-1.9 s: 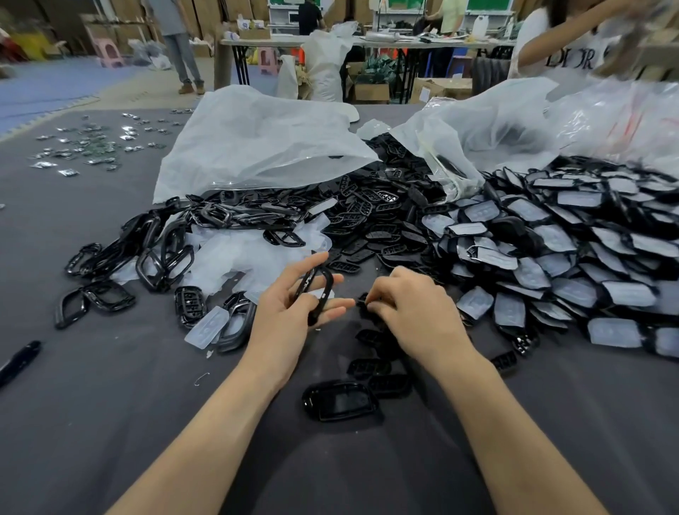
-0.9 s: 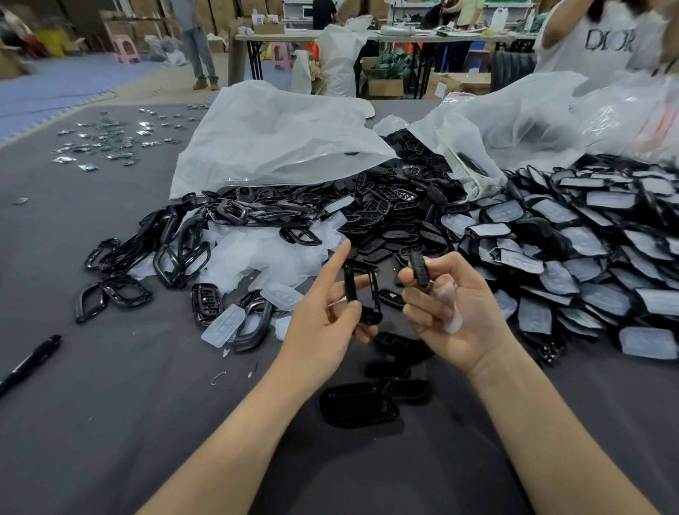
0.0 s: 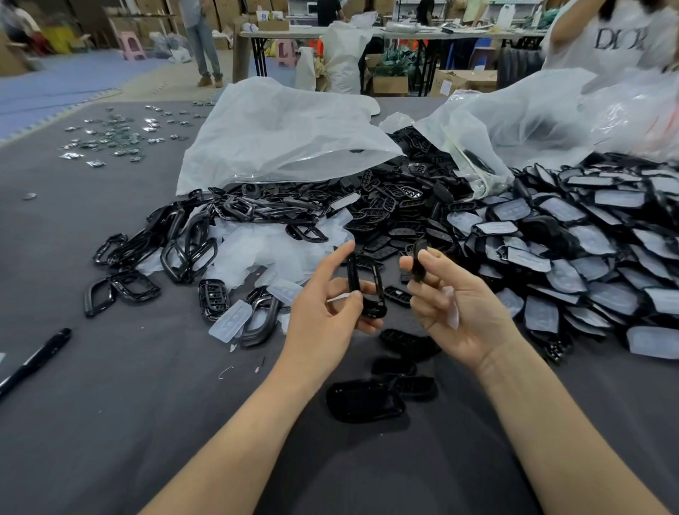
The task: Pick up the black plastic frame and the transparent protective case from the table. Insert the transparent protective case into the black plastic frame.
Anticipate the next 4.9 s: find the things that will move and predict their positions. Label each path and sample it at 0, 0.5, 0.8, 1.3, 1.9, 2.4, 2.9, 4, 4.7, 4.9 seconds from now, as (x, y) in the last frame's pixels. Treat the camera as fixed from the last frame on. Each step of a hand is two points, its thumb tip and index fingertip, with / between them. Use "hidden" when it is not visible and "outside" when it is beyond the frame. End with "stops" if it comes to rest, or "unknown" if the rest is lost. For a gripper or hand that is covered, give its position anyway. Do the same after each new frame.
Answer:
black plastic key-fob frame: (367, 286) (371, 287) (371, 289) (379, 292) (381, 294) (367, 290) (370, 291) (383, 296) (389, 303) (388, 301)
black button insert: (419, 259) (407, 279) (388, 278) (382, 285) (384, 290) (369, 287) (372, 288) hidden hidden hidden
translucent protective cover: (451, 307) hidden hidden hidden hidden (424, 297) (405, 286) (384, 296) (390, 302) (390, 301)
left hand: (355, 293)/(360, 242) (361, 296)/(356, 244) (365, 297)/(360, 245) (375, 297)/(373, 246) (380, 301)/(381, 270) (364, 295)/(375, 285) (368, 297)/(379, 283) (387, 296)/(394, 274) (394, 304)/(403, 283) (376, 311)/(398, 283)
right hand: (417, 255)/(423, 262) (404, 264)/(415, 272) (386, 278)/(400, 268) (379, 280)/(396, 284) (379, 286)/(387, 280) (421, 290)/(423, 273) (403, 266)/(412, 263) (384, 279)/(395, 261) (389, 286)/(389, 277) (389, 282)/(391, 274)

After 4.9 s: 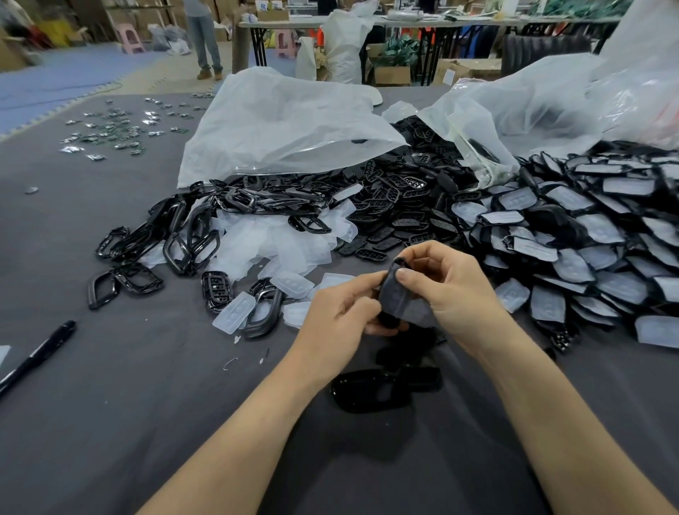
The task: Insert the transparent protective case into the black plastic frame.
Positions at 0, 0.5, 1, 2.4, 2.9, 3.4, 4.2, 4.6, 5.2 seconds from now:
black plastic key-fob frame: (394, 292) (393, 292) (393, 293) (407, 299) (410, 297) (410, 298) (395, 288) (386, 294) (387, 293)
translucent protective cover: (396, 292) (394, 293) (394, 294) hidden hidden (409, 285) (396, 289) (388, 291) (390, 291)
left hand: (381, 301)/(403, 273) (378, 290)/(403, 275) (385, 291)/(395, 252) (399, 304)/(415, 283) (404, 308)/(415, 293) (411, 302)/(413, 296) (382, 275)/(394, 272) (370, 278)/(386, 285) (381, 283)/(390, 280)
right hand: (394, 272)/(396, 264) (391, 264)/(398, 265) (387, 263)/(394, 261) (400, 266)/(408, 269) (402, 270)/(407, 274) (406, 264)/(410, 272) (395, 256)/(402, 258) (381, 272)/(383, 271) (394, 265)/(384, 268)

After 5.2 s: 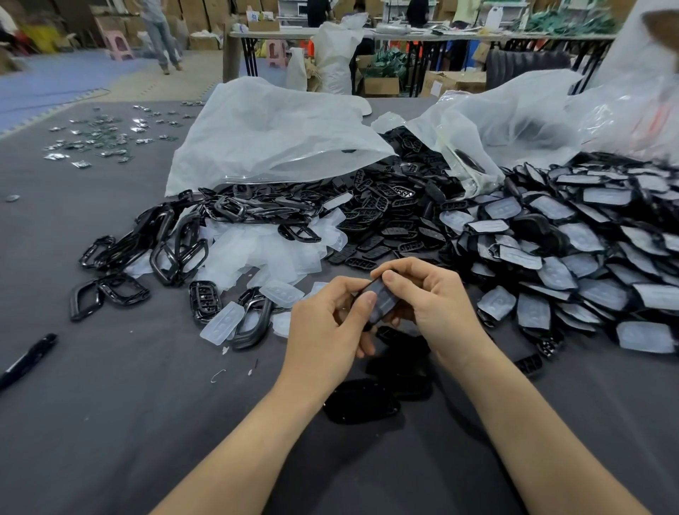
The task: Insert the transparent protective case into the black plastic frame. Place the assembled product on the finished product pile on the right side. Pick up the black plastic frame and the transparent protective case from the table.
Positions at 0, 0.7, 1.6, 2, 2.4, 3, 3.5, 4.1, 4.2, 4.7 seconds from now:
black plastic key-fob frame: (375, 303) (379, 296) (386, 278) (511, 248) (549, 258) hidden hidden hidden hidden hidden
translucent protective cover: (378, 301) (383, 296) (386, 278) (511, 247) (550, 253) hidden hidden hidden hidden hidden
black plastic key-fob frame: (299, 233) (299, 233) (299, 233) (299, 233) (299, 233) (299, 233) (299, 233) (363, 273) (369, 276) (360, 276)
left hand: (368, 292)/(377, 290) (372, 292)/(375, 282) (355, 285)/(368, 279) (315, 292)/(319, 268) (319, 296)/(320, 298) (314, 291)/(320, 273) (321, 280)/(327, 259) (352, 275)/(346, 239) (354, 282)/(354, 255) (343, 272)/(349, 269)
right hand: (382, 274)/(371, 278) (385, 282)/(402, 290) (400, 269)/(399, 269) (535, 245)/(543, 242) (579, 255)/(579, 252) (462, 249)/(463, 246) (356, 279)/(351, 272) (406, 266)/(404, 255) (404, 265)/(404, 260) (396, 261)/(399, 264)

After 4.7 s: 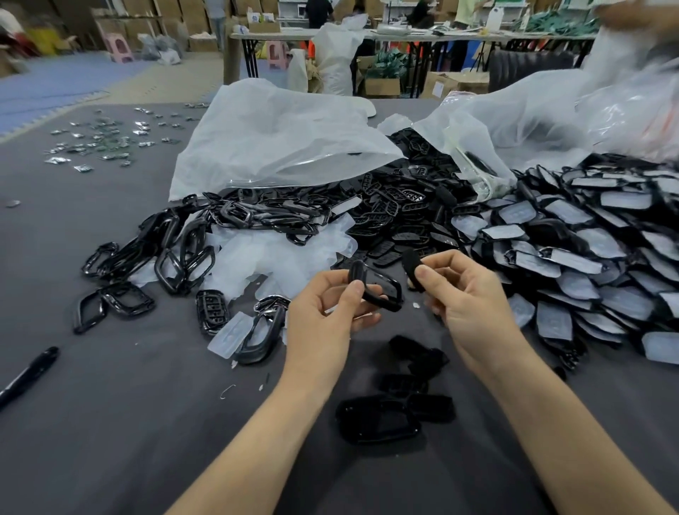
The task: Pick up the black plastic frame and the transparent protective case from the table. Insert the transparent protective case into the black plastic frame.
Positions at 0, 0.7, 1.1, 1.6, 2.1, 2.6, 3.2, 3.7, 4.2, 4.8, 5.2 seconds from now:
black plastic key-fob frame: (376, 286) (366, 273) (364, 268) (364, 268) (363, 269) (378, 278) (375, 280) (387, 287) (388, 289) (308, 272) (311, 273)
black button insert: (413, 270) (428, 259) (430, 257) (431, 258) (422, 272) (403, 285) (385, 274) (392, 281) (393, 284) (308, 269) (311, 270)
left hand: (357, 281)/(364, 279) (350, 288)/(363, 281) (339, 294)/(361, 282) (359, 287)/(363, 284) (362, 286)/(346, 278) (375, 296)/(379, 282) (377, 299)/(381, 279) (384, 308)/(391, 287) (378, 305)/(391, 289) (306, 273)/(307, 259) (309, 275)/(311, 265)
right hand: (413, 269)/(416, 273) (436, 255)/(417, 263) (438, 256)/(412, 266) (438, 256)/(425, 259) (420, 271)/(422, 266) (403, 283)/(409, 280) (394, 280)/(406, 279) (393, 285)/(399, 288) (390, 284)/(390, 285) (382, 304)/(380, 272) (353, 311)/(352, 301)

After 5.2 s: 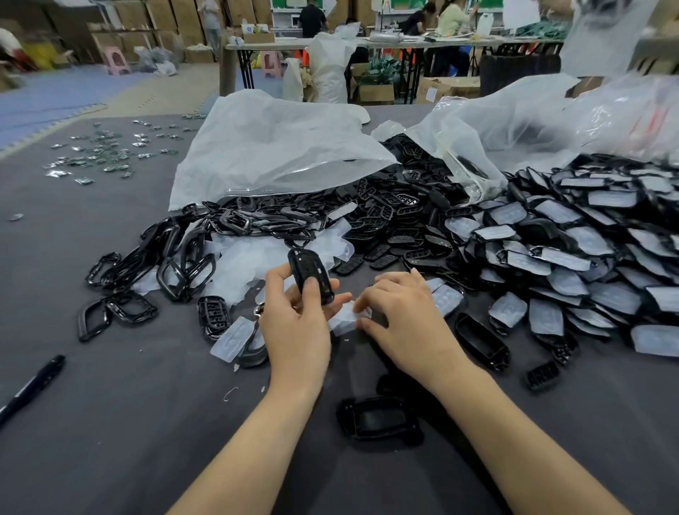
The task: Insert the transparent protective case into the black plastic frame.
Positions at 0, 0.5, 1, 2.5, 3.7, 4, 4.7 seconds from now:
black plastic key-fob frame: (311, 276) (313, 278) (329, 279) (390, 303) (389, 303) (387, 304) (380, 315)
black button insert: (311, 273) (313, 274) (329, 276) hidden hidden hidden hidden
translucent protective cover: (348, 315) (366, 299) (392, 273) (392, 301) (390, 303) (388, 305) (381, 317)
left hand: (309, 278)/(310, 268) (310, 277)/(316, 271) (328, 281)/(331, 273) (389, 307)/(398, 279) (371, 295)/(393, 296) (369, 289)/(390, 313) (373, 297)/(393, 289)
right hand: (352, 312)/(351, 302) (384, 292)/(379, 285) (408, 276)/(401, 272) (389, 287)/(400, 280) (395, 279)/(401, 282) (391, 280)/(399, 285) (376, 288)/(377, 286)

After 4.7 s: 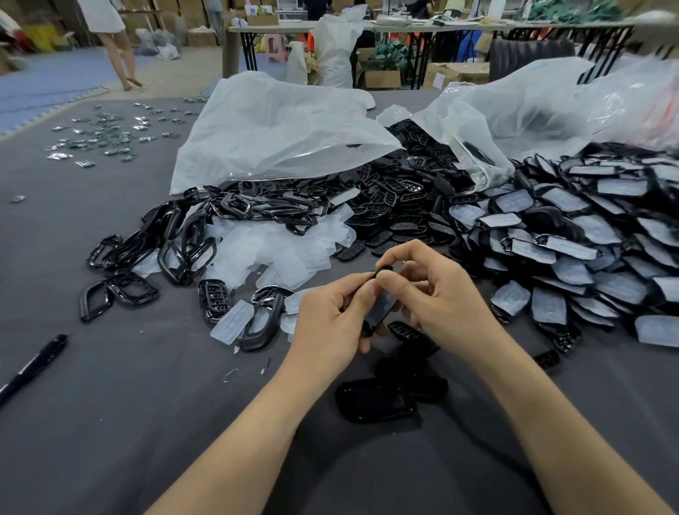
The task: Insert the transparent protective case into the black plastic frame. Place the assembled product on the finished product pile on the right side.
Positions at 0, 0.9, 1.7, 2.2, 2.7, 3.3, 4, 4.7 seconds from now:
black plastic key-fob frame: (380, 301) (387, 289) (377, 281) (418, 295) (396, 291) (392, 280) (579, 228) hidden
translucent protective cover: (381, 303) (388, 288) (407, 290) (419, 291) (397, 290) (393, 281) hidden hidden
left hand: (373, 282)/(393, 274) (397, 293)/(389, 270) (379, 285)/(394, 270) (405, 304)/(424, 285) (386, 286)/(386, 263) (357, 286)/(373, 271) (302, 293)/(314, 287) (313, 280)/(318, 273)
right hand: (376, 273)/(377, 271) (399, 264)/(389, 268) (395, 264)/(396, 273) (411, 273)/(411, 263) (403, 259)/(399, 262) (407, 267)/(401, 259) (577, 236)/(581, 229) (323, 221)/(311, 215)

